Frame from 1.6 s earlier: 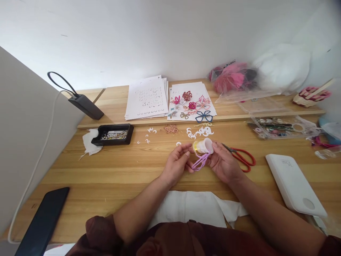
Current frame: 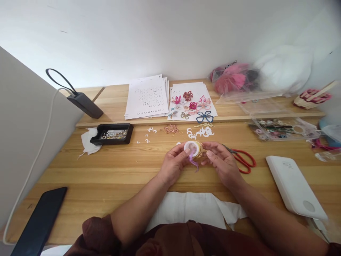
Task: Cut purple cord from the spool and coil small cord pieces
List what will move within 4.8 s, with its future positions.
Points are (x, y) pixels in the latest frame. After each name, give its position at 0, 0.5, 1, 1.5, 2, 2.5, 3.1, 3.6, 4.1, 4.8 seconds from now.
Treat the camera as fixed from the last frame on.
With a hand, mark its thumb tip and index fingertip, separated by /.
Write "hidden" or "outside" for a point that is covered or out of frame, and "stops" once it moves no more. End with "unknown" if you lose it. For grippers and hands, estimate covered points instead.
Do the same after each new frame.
right hand: (207, 151)/(204, 145) (201, 156)/(201, 149) (206, 152)/(205, 148) (207, 150)/(207, 152) (209, 147)/(207, 151) (212, 146)/(211, 150) (209, 147)/(211, 151) (214, 144)/(214, 147) (212, 146)/(214, 150) (211, 146)/(208, 145)

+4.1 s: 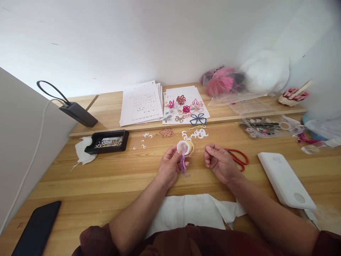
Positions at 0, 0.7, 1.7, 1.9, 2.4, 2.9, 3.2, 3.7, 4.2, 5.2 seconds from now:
white spool with gold wire and purple cord: (185, 148) (189, 152) (185, 148) (180, 144) (187, 151) (197, 155) (205, 145) (226, 133) (234, 131) (210, 146)
left hand: (184, 150)/(181, 147) (188, 153)/(185, 147) (183, 150)/(180, 147) (178, 146)/(175, 147) (184, 151)/(182, 147) (191, 156)/(191, 149) (192, 156)/(192, 152) (193, 157)/(194, 161) (179, 150)/(180, 154) (185, 153)/(185, 154)
right hand: (206, 147)/(208, 151) (205, 147)/(202, 146) (198, 152)/(202, 157) (194, 162)/(198, 164) (197, 158)/(194, 156) (198, 153)/(197, 145) (208, 143)/(205, 142) (226, 129)/(225, 133) (235, 126)/(238, 128) (216, 141)/(214, 139)

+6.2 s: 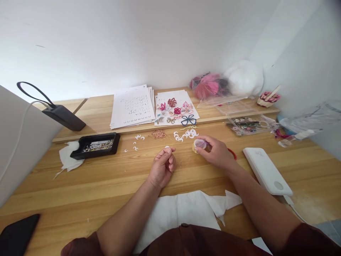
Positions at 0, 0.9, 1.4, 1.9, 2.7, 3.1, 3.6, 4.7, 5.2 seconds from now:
white spool with gold wire and purple cord: (200, 146) (220, 134) stops
left hand: (173, 149)/(173, 151) (176, 152)/(177, 147) (185, 157)/(185, 151) (184, 157)/(187, 152) (184, 157)/(185, 155) (181, 157)/(185, 154) (180, 156)/(181, 152) (181, 157)/(182, 153) (176, 154)/(176, 149)
right hand: (197, 146)/(197, 137) (198, 146)/(198, 148) (184, 155)/(182, 158) (191, 149)/(191, 150) (190, 150)/(191, 152) (189, 151)/(190, 153) (191, 149)/(190, 151) (197, 144)/(198, 148) (185, 156)/(182, 152)

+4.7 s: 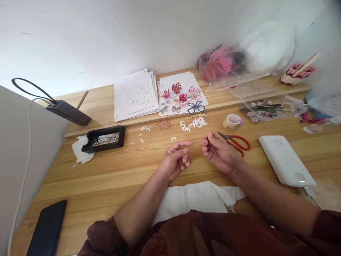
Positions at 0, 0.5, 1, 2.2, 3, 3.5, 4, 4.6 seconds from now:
red-handled scissors: (235, 143) (235, 143) (235, 143) (235, 143) (235, 143) (235, 143) (222, 152) (203, 166)
thin gold wire piece: (196, 149) (187, 148) (190, 152) (191, 152) (190, 148) hidden hidden hidden
left hand: (189, 149)/(189, 144) (183, 146)/(183, 141) (189, 149)/(190, 143) (192, 151)/(189, 144) (182, 150)/(183, 144) (178, 150)/(178, 143) (176, 150)/(176, 142) (174, 149)/(173, 142)
right hand: (207, 136)/(207, 139) (194, 149)/(190, 143) (191, 148)/(193, 152) (191, 149)/(197, 153) (197, 141)/(202, 144) (221, 140)/(223, 141) unknown

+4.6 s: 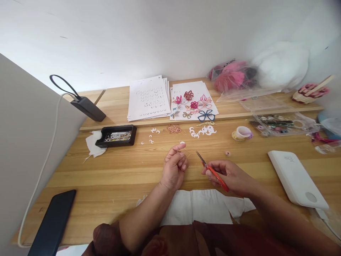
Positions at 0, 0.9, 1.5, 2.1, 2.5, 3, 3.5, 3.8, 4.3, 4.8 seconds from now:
red-handled scissors: (213, 173) (212, 172) (212, 175) (213, 178) (213, 176) (212, 176) (213, 164) (220, 155) (215, 164) (213, 164)
thin gold wire piece: hidden hidden hidden (195, 169) (196, 169) (195, 164) (197, 160) (203, 160) stops
left hand: (185, 153)/(184, 146) (193, 159)/(197, 146) (198, 161)/(203, 151) (199, 163)/(203, 159) (200, 166)/(203, 161) (201, 160)/(200, 162) (197, 156)/(195, 158) (200, 158)/(198, 159) (200, 156)/(197, 157) (148, 151)/(151, 147)
right hand: (202, 175)/(206, 178) (206, 166)/(204, 180) (205, 170)/(204, 183) (207, 173)/(204, 186) (207, 170)/(204, 185) (207, 172)/(204, 182) (202, 167)/(208, 166) (205, 154)/(210, 152) (201, 163)/(205, 160) (201, 161)/(205, 160)

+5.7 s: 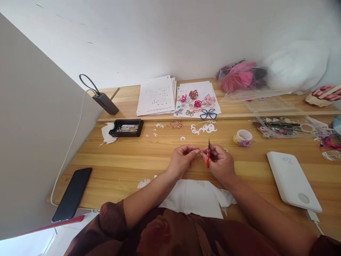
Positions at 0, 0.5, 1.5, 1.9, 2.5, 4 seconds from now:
left hand: (202, 151)/(200, 151) (192, 145)/(194, 148) (197, 150)/(197, 148) (195, 147)/(192, 151) (198, 150)/(196, 152) (195, 152)/(196, 146)

